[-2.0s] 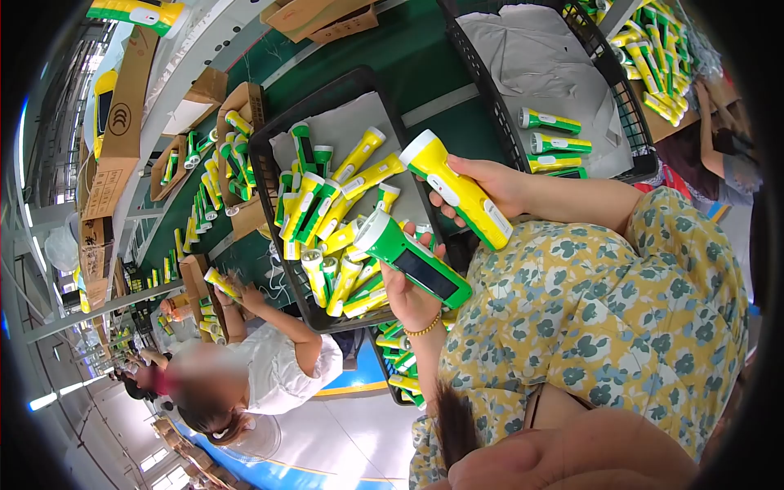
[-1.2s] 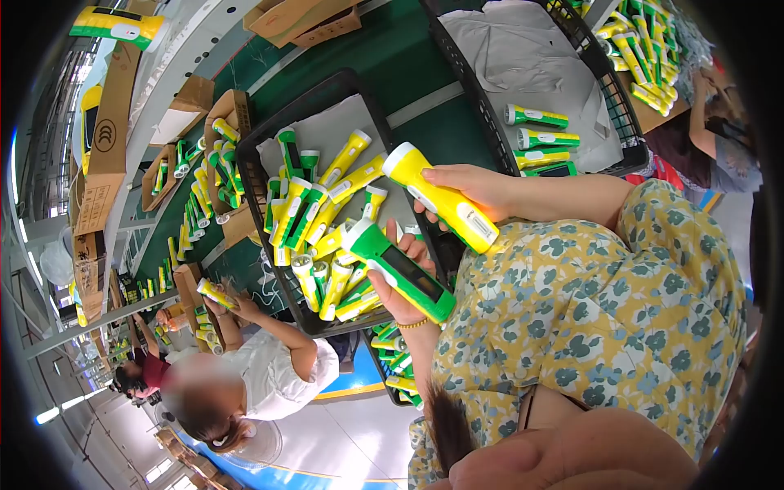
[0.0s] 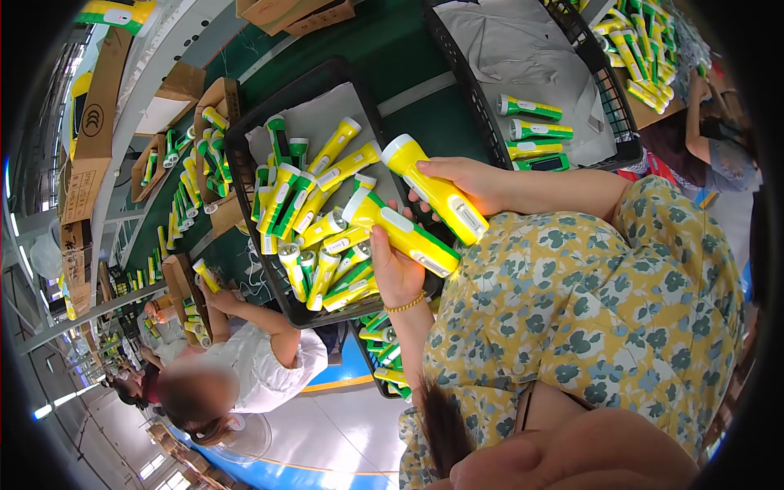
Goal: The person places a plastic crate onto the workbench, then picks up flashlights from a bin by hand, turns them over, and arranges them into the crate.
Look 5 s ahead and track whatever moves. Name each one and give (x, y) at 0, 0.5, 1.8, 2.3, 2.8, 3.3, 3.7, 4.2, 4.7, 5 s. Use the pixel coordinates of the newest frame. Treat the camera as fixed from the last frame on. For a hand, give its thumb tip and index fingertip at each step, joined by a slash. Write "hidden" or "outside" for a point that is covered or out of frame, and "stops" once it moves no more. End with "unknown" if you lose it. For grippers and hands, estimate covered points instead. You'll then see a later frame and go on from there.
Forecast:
green and yellow solar flashlight: (402, 234) (396, 235) (393, 234) (390, 227) (401, 231) (399, 229) (403, 228) (411, 223) stops
left hand: (370, 230)/(380, 207) (361, 234)/(375, 207) (374, 235)/(387, 201) (363, 229)/(381, 203) (379, 237)/(389, 205) (378, 237)/(383, 206) (385, 237)/(385, 206) (419, 241)/(381, 200) (417, 239)/(378, 206) unknown
right hand: (419, 164)/(408, 177) (419, 169)/(412, 185) (422, 174)/(411, 192) (435, 162)/(420, 194) (429, 163)/(426, 191) (427, 171)/(418, 177) (429, 175)/(418, 175) (437, 155)/(417, 181) (440, 155)/(427, 184) (445, 154)/(428, 188)

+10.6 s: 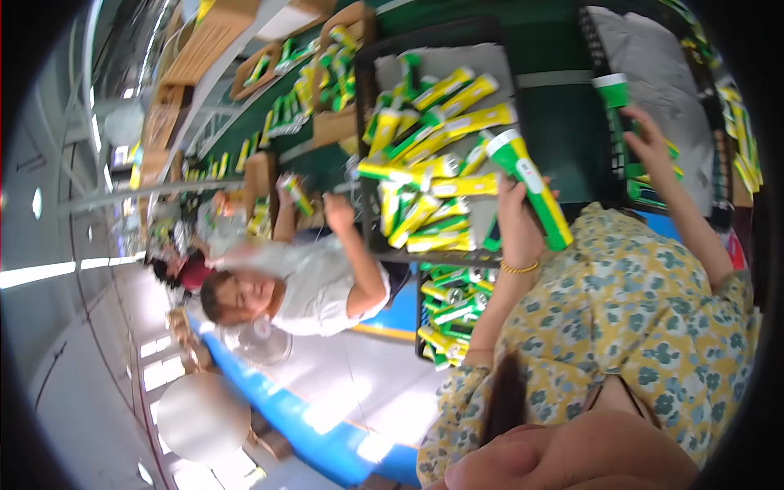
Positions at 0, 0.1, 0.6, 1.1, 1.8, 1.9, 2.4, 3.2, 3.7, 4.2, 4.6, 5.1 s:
green and yellow solar flashlight: (620, 120) (644, 110) (651, 113) (657, 115) (653, 126) stops
green and yellow solar flashlight: (532, 189) (517, 196) (516, 205) (514, 207) (534, 203) (536, 203) stops
left hand: (516, 180)/(519, 163) (501, 185)/(514, 171) (501, 192)/(514, 179) (500, 194)/(510, 182) (523, 192)/(510, 173) (524, 194)/(510, 175) (555, 203)/(510, 172) stops
right hand: (629, 138)/(623, 111) (653, 131)/(651, 101) (666, 155)/(649, 128) (652, 144)/(641, 127) (530, 185)/(517, 178) (532, 186)/(518, 179) (543, 197)/(527, 179) (544, 201)/(525, 182) (549, 195)/(531, 178) stops

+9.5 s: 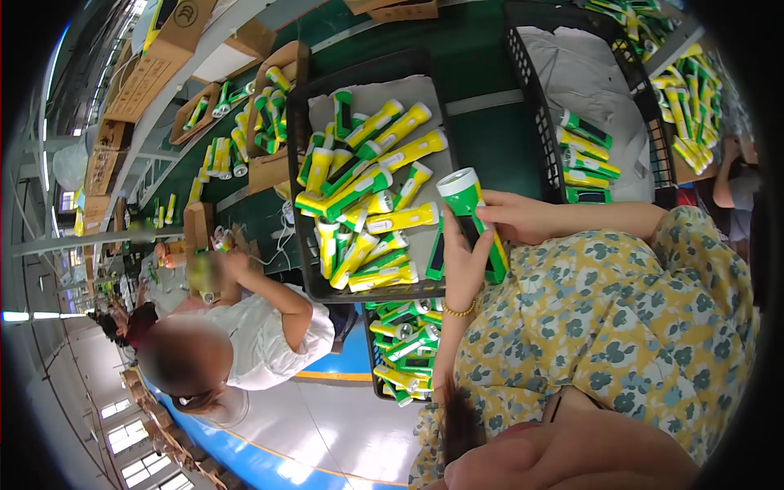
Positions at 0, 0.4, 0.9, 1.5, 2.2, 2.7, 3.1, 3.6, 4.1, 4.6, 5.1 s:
green and yellow solar flashlight: (474, 225) (477, 222) (477, 220) (489, 177) (492, 176) (499, 176) (499, 178) (499, 180) (492, 185) (490, 199) (489, 205)
left hand: (489, 233)/(450, 198) (490, 229)/(455, 196) (493, 223)/(452, 197) (480, 231)/(487, 211) (509, 252)/(475, 204) (519, 248)/(481, 201) (519, 250)/(482, 204) (517, 255)/(482, 206) (515, 256)/(481, 206) (497, 232)/(461, 194) (488, 225)/(476, 203)
right hand: (477, 211)/(459, 210) (481, 212)/(461, 208) (480, 209)/(467, 213) (498, 147)/(475, 161) (509, 137)/(467, 142) (512, 139)/(469, 143) (513, 141)/(471, 146) (514, 166)/(476, 152) unknown

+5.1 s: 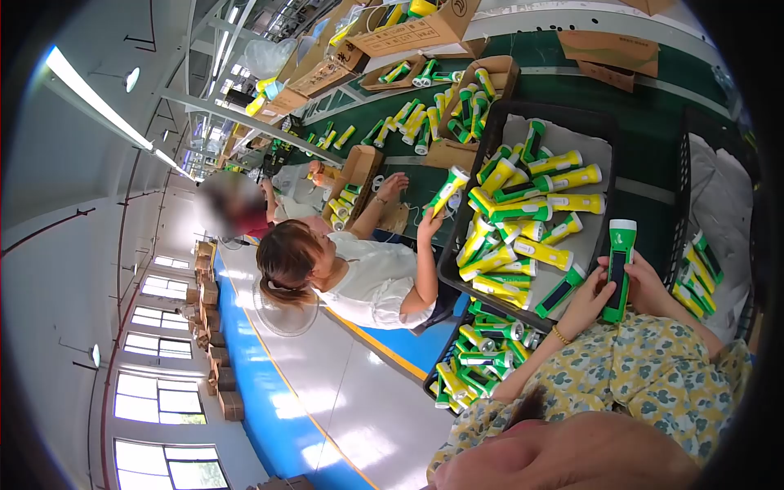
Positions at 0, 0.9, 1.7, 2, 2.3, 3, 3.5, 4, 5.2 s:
green and yellow solar flashlight: (619, 269) (630, 264) (627, 264) (631, 264) (633, 264) (624, 262) (635, 246) (635, 244) (627, 253)
left hand: (611, 285)/(609, 265) (571, 347)/(571, 349) (560, 346)/(559, 348) (561, 341)/(561, 343) (573, 326)/(575, 327) (607, 324)/(620, 298) (617, 304)/(624, 290) (611, 294)/(621, 290) (608, 292)/(617, 280)
right hand: (626, 264)/(614, 247) (637, 258)/(627, 243) (633, 258)/(622, 243) (639, 257)/(623, 242) (642, 256)/(622, 241) (639, 258)/(621, 241) (644, 240)/(628, 225) (642, 238)/(634, 222) (638, 244)/(619, 239)

